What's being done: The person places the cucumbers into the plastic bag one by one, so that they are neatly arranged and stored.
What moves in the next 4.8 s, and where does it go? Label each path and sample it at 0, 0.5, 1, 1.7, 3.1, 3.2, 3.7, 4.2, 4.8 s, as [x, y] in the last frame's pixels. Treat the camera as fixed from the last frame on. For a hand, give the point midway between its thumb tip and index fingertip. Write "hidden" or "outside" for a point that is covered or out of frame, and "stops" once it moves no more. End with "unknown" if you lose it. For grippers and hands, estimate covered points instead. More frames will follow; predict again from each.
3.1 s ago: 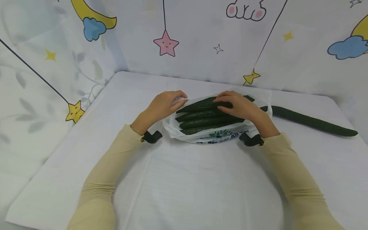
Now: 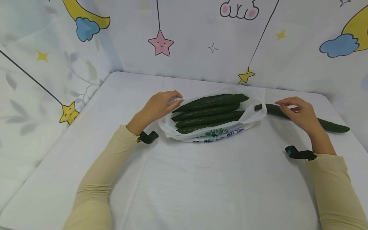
long dark green cucumber: [303, 118] [303, 118] [303, 118] [302, 118] [307, 121] [308, 121] [311, 119] [313, 112] [313, 105]
right hand: [281, 104] [289, 106] [294, 110] [293, 115] [297, 115] [298, 114] [300, 111] [303, 106] [303, 100]

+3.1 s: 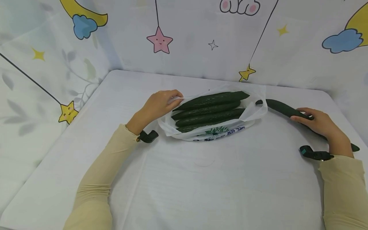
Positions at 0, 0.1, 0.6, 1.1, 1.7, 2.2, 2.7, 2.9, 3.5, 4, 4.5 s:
long dark green cucumber: [309, 119] [310, 119] [313, 117] [315, 110] [315, 104] [314, 101] [308, 102] [303, 100] [289, 101] [274, 104] [260, 105]
right hand: [299, 112] [299, 112] [302, 109] [304, 103] [305, 97] [303, 96] [295, 96] [291, 97] [276, 99] [262, 103] [248, 105]

